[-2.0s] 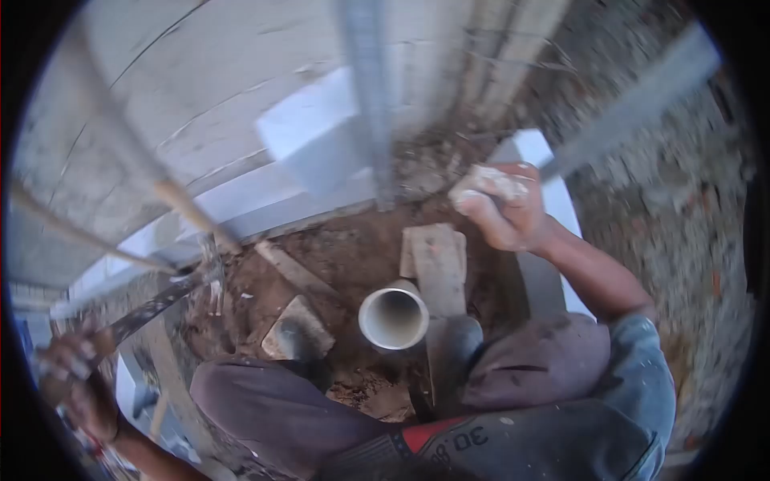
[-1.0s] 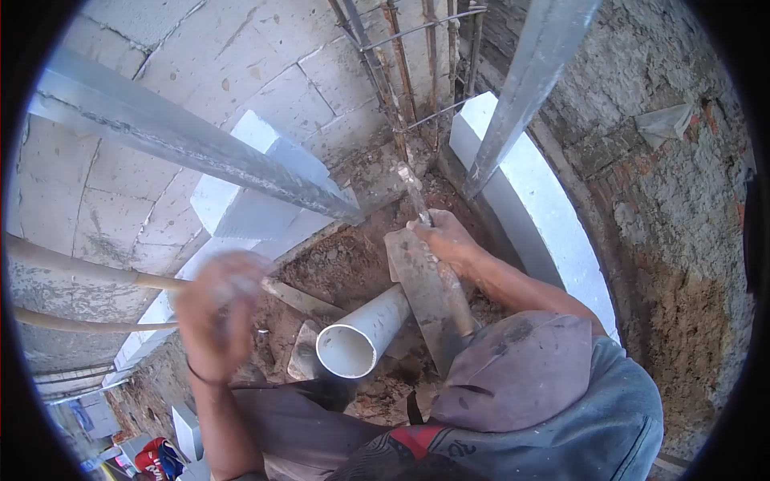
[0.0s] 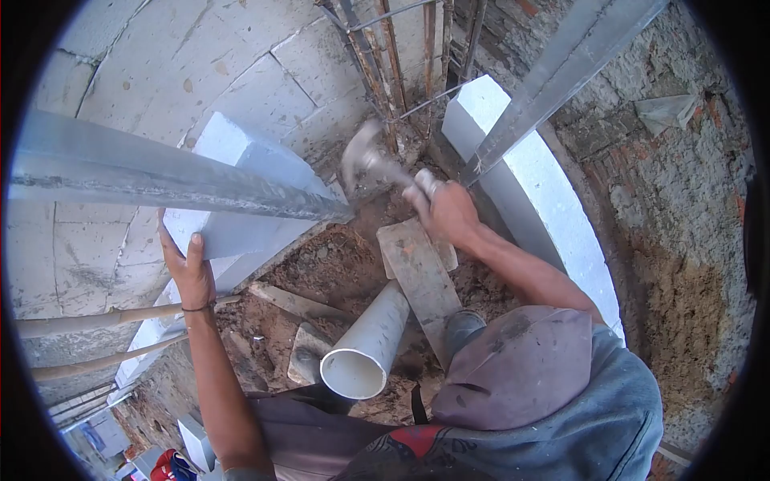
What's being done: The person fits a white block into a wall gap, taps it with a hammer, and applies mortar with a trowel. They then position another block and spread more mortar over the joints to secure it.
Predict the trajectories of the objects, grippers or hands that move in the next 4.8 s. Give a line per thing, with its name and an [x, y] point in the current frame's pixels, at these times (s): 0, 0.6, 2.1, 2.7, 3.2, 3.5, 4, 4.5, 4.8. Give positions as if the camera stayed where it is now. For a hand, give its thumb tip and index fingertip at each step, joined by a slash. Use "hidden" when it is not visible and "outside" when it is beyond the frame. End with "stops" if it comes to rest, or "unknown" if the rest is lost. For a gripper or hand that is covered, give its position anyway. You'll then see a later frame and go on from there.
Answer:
claw hammer: [405, 180] [396, 179] [386, 160] [384, 151] [373, 163] [376, 162] [386, 151] [390, 155] [388, 157]
right hand: [408, 194]/[420, 193] [405, 192]/[415, 186] [386, 171]/[403, 180] [381, 160]/[392, 167] [383, 168]/[397, 173] [384, 165]/[398, 170] [388, 168]/[401, 166] stops

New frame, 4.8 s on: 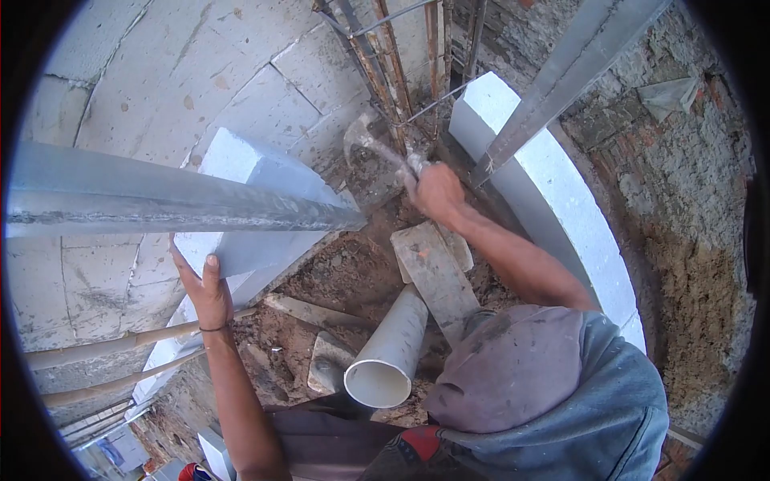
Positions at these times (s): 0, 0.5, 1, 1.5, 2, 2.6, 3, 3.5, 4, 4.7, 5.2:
claw hammer: [398, 161] [458, 217] [604, 253] stops
short white concrete block: [247, 207] [247, 207] [247, 207] [243, 211] [243, 207] [281, 131] [316, 118] [320, 129] [316, 144] [318, 159] [323, 148]
left hand: [207, 255]/[176, 231] [203, 251]/[180, 224] [211, 251]/[169, 227] [225, 263]/[168, 233] [230, 265]/[179, 235] [234, 207]/[184, 161] [261, 191]/[208, 149] [270, 188]/[228, 142] [286, 188]/[248, 150] [275, 179]/[255, 138] [303, 196]/[267, 123]
right hand: [402, 175]/[414, 173] [468, 239]/[479, 236] [609, 277]/[615, 269] [468, 218]/[453, 199] [258, 170]/[219, 173] [298, 117]/[235, 81] [319, 120]/[249, 82] [343, 118]/[309, 77] [354, 124]/[328, 98] [364, 148]/[330, 119] [338, 138]/[317, 111]

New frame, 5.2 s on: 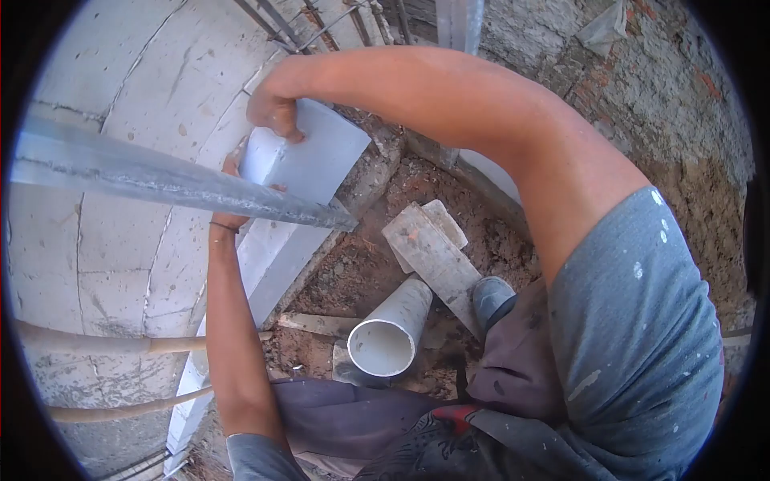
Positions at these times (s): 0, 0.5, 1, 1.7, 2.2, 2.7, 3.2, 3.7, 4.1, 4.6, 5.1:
short white concrete block: [301, 156] [312, 161] [322, 175] [316, 174] [328, 175] [334, 173] [338, 170] [337, 171] [336, 169] [330, 171] [316, 174]
left hand: [287, 191]/[248, 139] [295, 179]/[268, 139] [316, 199]/[294, 160] [291, 182]/[288, 172] [301, 189]/[285, 176] [315, 190]/[295, 162] [325, 191]/[300, 155] [316, 191]/[298, 157] [319, 191]/[298, 157] [302, 172]/[285, 154] [280, 196]/[274, 186]
right hand: [306, 135]/[286, 119] [339, 136]/[316, 124] [354, 153]/[336, 141] [357, 155]/[331, 140] [359, 149]/[341, 142] [362, 148]/[343, 142] [356, 149]/[337, 143] [348, 156]/[330, 144] [349, 156]/[331, 146] [346, 158]/[330, 146] [349, 166]/[305, 142]

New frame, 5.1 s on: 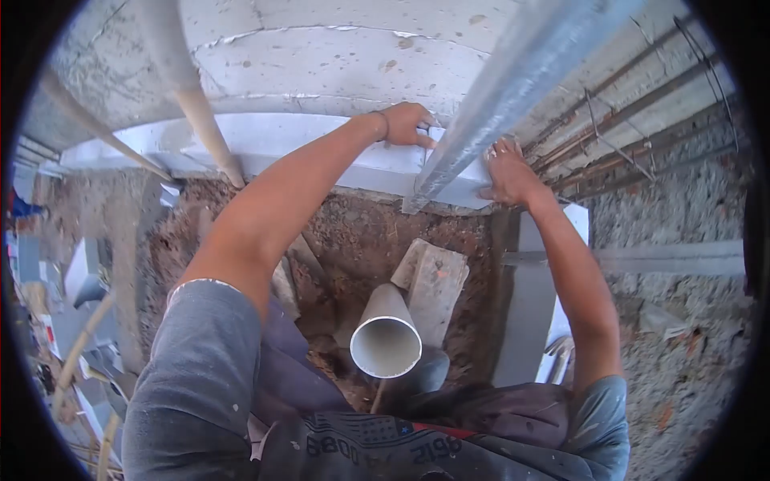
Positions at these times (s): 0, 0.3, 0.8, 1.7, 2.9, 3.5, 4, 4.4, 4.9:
short white concrete block: [463, 168] [468, 174] [472, 186] [475, 183] [378, 83] [370, 217] [508, 273] [470, 293] [504, 304]
left hand: [427, 143]/[429, 129] [431, 150]/[435, 130] [460, 184]/[469, 143] [462, 181]/[476, 141] [371, 62]/outside [323, 261]/[317, 112] [444, 299]/[496, 210] [402, 285]/[448, 231] [459, 312]/[519, 271]
right hand: [483, 195]/[483, 141] [488, 189]/[483, 138] [494, 198]/[488, 174] [498, 194]/[495, 170] [510, 238]/[506, 228] [394, 285]/[388, 222] [507, 321]/[534, 261] [485, 329]/[529, 290] [541, 352]/[560, 336]

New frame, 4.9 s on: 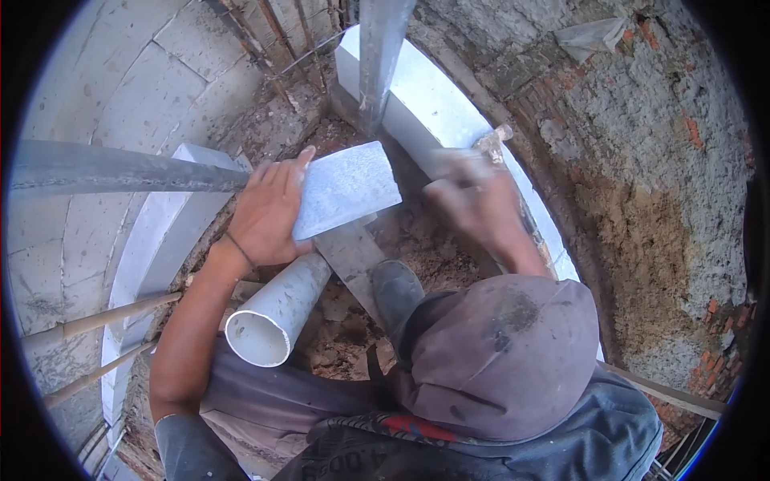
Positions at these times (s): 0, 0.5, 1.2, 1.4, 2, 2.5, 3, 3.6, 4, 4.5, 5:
claw hammer: [520, 204] [511, 191] [401, 215] [496, 187] [410, 222] [416, 216] [415, 219] [413, 209] [410, 235] [416, 230] [440, 200]
short white concrete block: [337, 192] [326, 211] [311, 210] [310, 212] [318, 211] [318, 214] [312, 214] [322, 221] stops
left hand: [304, 245]/[310, 154] [286, 236]/[315, 167] [275, 234]/[293, 165] [272, 240]/[290, 173] [280, 234]/[291, 163] [282, 241]/[300, 172] [273, 238]/[295, 171] [282, 237]/[303, 174] [282, 235]/[304, 169] [282, 244]/[308, 178] [283, 240]/[305, 177]
right hand: [440, 191]/[445, 154] [516, 206]/[530, 191] [426, 227]/[421, 226] [487, 205]/[467, 207] [426, 232]/[429, 225] [432, 234]/[440, 223] [427, 238]/[429, 234] [429, 222]/[443, 237] [424, 240]/[436, 233] [442, 237]/[442, 242] [447, 234]/[449, 244]

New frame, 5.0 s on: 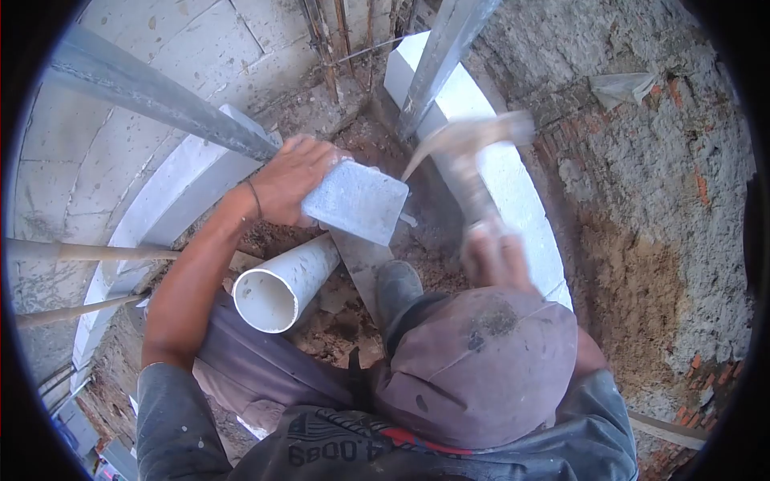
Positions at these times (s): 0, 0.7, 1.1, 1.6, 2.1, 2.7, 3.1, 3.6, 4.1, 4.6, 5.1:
claw hammer: [474, 198] [435, 231] [437, 238] [485, 235] [434, 247] [447, 244] [517, 196] [519, 209] [520, 220] stops
short white concrete block: [351, 201] [347, 204] [351, 202] [352, 203] [351, 208] [351, 208] [352, 210] [345, 206] [317, 198] [231, 54] [211, 34]
left hand: [310, 213]/[347, 159] [310, 216]/[348, 161] [311, 215]/[347, 162] [308, 219]/[348, 162] [308, 220]/[348, 165] [306, 228]/[347, 167] [303, 227]/[343, 170] [305, 225]/[347, 157] [228, 233]/[214, 207] [144, 70]/[149, 27] [143, 78]/outside
right hand: [471, 232]/[469, 244] [440, 247]/[444, 240] [448, 245]/[455, 245] [466, 252]/[466, 248] [447, 257]/[447, 258] [442, 258]/[448, 257] [521, 223]/[531, 221] [454, 213]/[465, 178] [319, 216]/[322, 129] [279, 82]/outside [222, 61]/outside

